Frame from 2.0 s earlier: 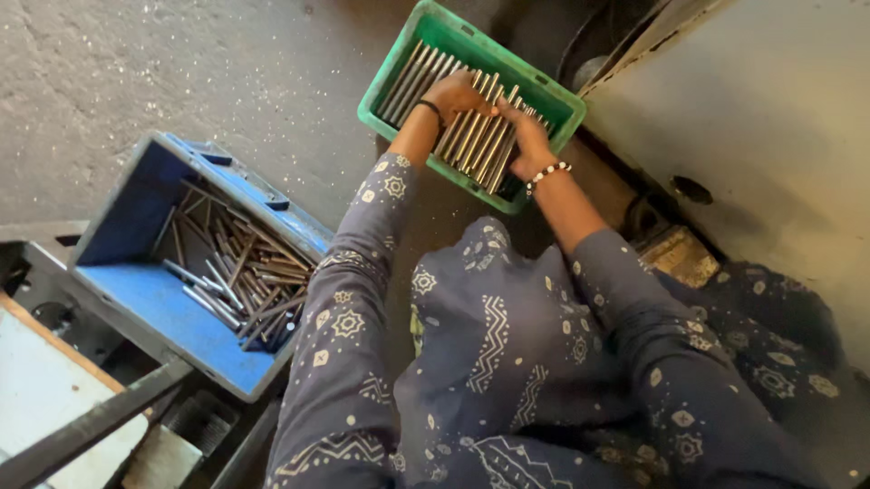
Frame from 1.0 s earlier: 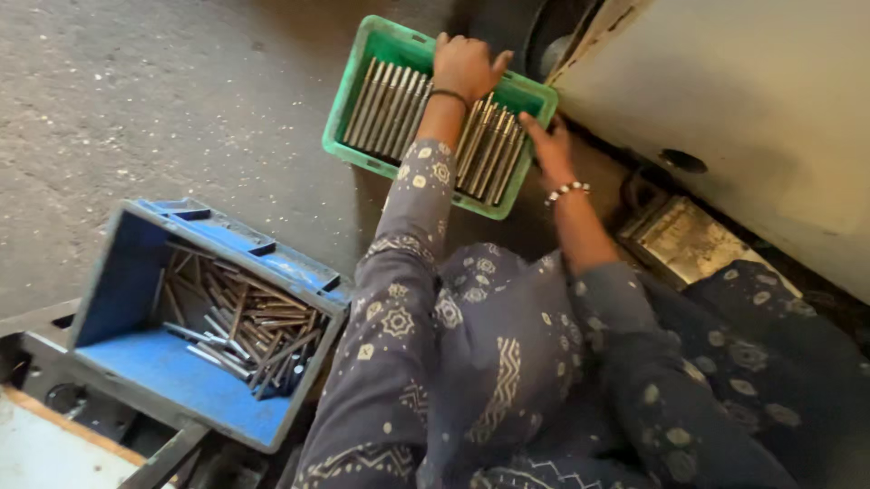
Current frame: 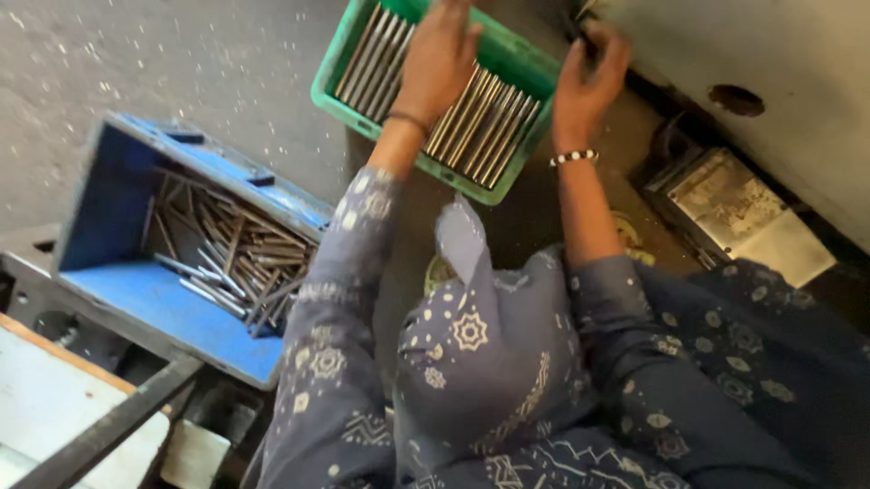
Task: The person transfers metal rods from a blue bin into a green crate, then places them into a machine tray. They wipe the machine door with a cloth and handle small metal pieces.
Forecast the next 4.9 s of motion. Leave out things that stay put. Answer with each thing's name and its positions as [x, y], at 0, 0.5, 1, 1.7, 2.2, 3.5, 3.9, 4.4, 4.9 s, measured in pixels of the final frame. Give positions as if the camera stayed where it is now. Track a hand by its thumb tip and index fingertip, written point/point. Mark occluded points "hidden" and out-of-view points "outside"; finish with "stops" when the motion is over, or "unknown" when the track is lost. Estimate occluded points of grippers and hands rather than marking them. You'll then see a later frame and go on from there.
left hand: [479, 35]/[467, 11] [527, 154]/[499, 101] [450, 100]/[445, 68] [413, 112]/[373, 73] [411, 121]/[373, 81] [407, 89]/[366, 83] [482, 0]/[473, 39] unknown
right hand: [566, 61]/[576, 49] [491, 48]/[493, 66] [443, 41]/[439, 56] [419, 20]/[411, 38] [411, 13]/[394, 24] [453, 68]/[437, 27] outside unknown

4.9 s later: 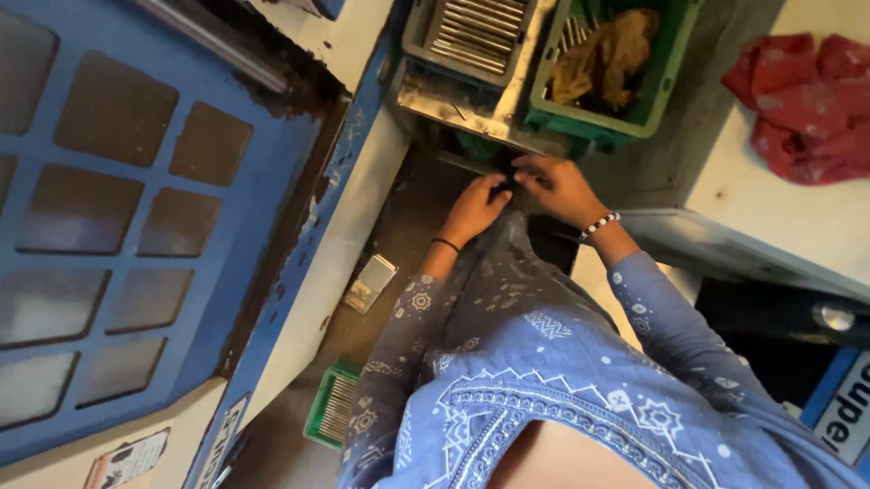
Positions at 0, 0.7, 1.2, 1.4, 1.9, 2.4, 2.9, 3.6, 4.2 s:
bunch of shiny steel rods: hidden hidden hidden [548, 33] [555, 22] [546, 21] outside [392, 222] [322, 382]
left hand: [506, 194]/[498, 178] [530, 67]/[524, 62] [538, 45]/[528, 29] [543, 27]/[529, 15] [538, 32]/[536, 8] [531, 40]/[534, 12] [506, 102]/[504, 81] [376, 213]/[378, 206] [315, 378]/[316, 373]
right hand: [519, 179]/[516, 162] [516, 56]/[526, 56] outside/[542, 3] outside/[537, 2] [565, 42]/outside [549, 33]/[551, 11] outside [389, 227]/[381, 232] [326, 381]/[322, 381]

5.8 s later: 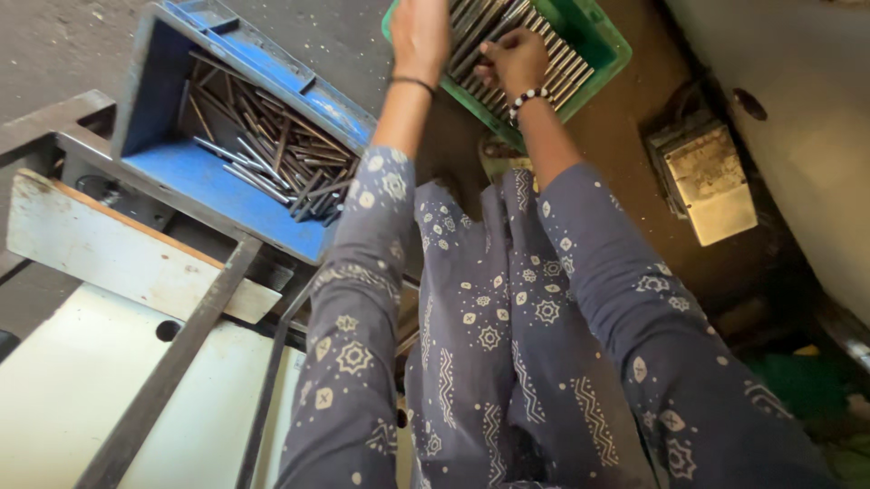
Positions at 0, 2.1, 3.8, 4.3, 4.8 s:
bunch of shiny steel rods: [476, 33] [451, 2] [458, 32] hidden hidden
single shiny steel rod: hidden hidden [480, 23] [543, 113] [587, 202]
right hand: [483, 41]/[496, 49] [477, 10]/outside [464, 39]/[487, 23] [561, 106]/[555, 101] [592, 187]/[588, 189]

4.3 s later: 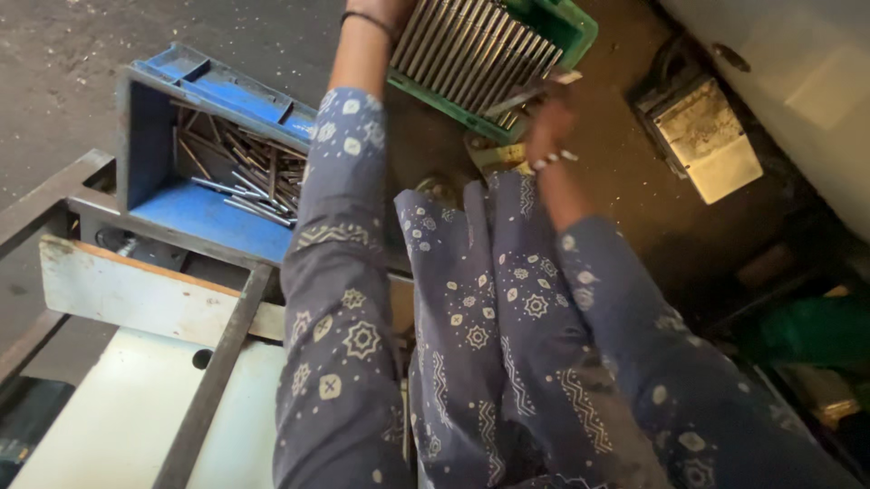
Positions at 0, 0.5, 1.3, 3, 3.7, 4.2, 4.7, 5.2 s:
single shiny steel rod: [531, 94] [587, 184] outside outside hidden hidden hidden hidden
right hand: [549, 83]/[543, 78] [590, 168]/[587, 170] outside outside outside outside outside outside

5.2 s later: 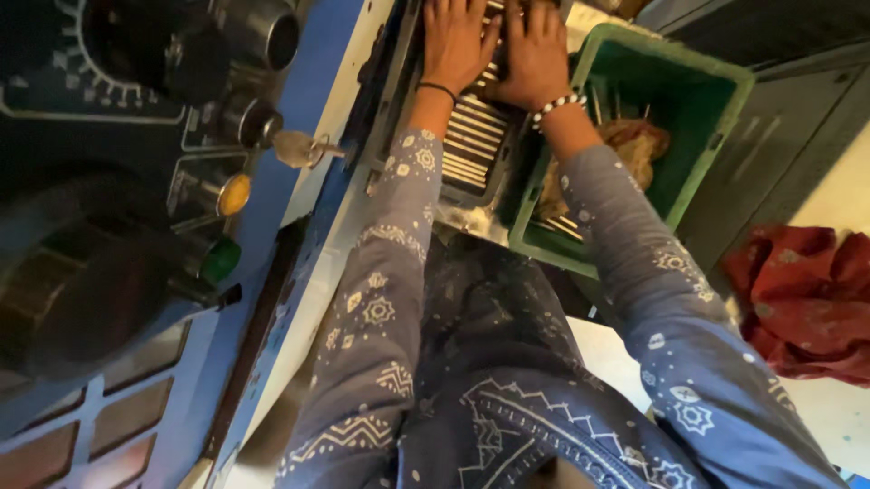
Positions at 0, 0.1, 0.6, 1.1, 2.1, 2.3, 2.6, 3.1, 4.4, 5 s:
left hand: [497, 22]/outside [495, 34]/outside [465, 115]/[477, 77] [461, 106]/[473, 71] [438, 189]/[445, 151] [451, 206]/[460, 170] [472, 157]/[486, 118] [456, 174]/[475, 147] [456, 132]/[477, 112] [476, 87]/[451, 67]
right hand: [485, 85]/outside [485, 86]/[516, 7] [477, 132]/[493, 81] [495, 101]/[511, 73] [443, 251]/[477, 189] [442, 257]/[479, 192] [452, 195]/[506, 131] [483, 189]/[492, 157] [487, 155]/[481, 131] [475, 192]/[469, 161]

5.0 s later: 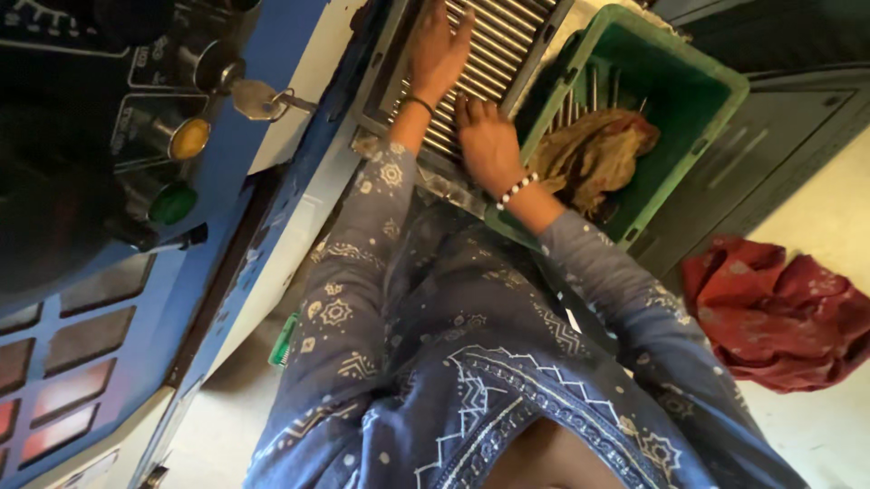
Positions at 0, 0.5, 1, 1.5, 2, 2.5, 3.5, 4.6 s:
dark grey plastic tray of rods: [469, 57] [469, 57] [469, 57] [393, 42] [380, 61] [357, 134] [212, 449] [208, 428]
left hand: [467, 15]/outside [463, 36]/[456, 6] [373, 165]/[370, 156] [392, 130]/[392, 124] [379, 139]/[381, 133] [373, 159]/[372, 165] [298, 389]/[311, 383] [235, 407]/[250, 399]
right hand: [469, 128]/[462, 95] [462, 183]/[458, 154] outside outside outside outside/[486, 30] [243, 300]/[269, 260] [245, 345]/[274, 330]

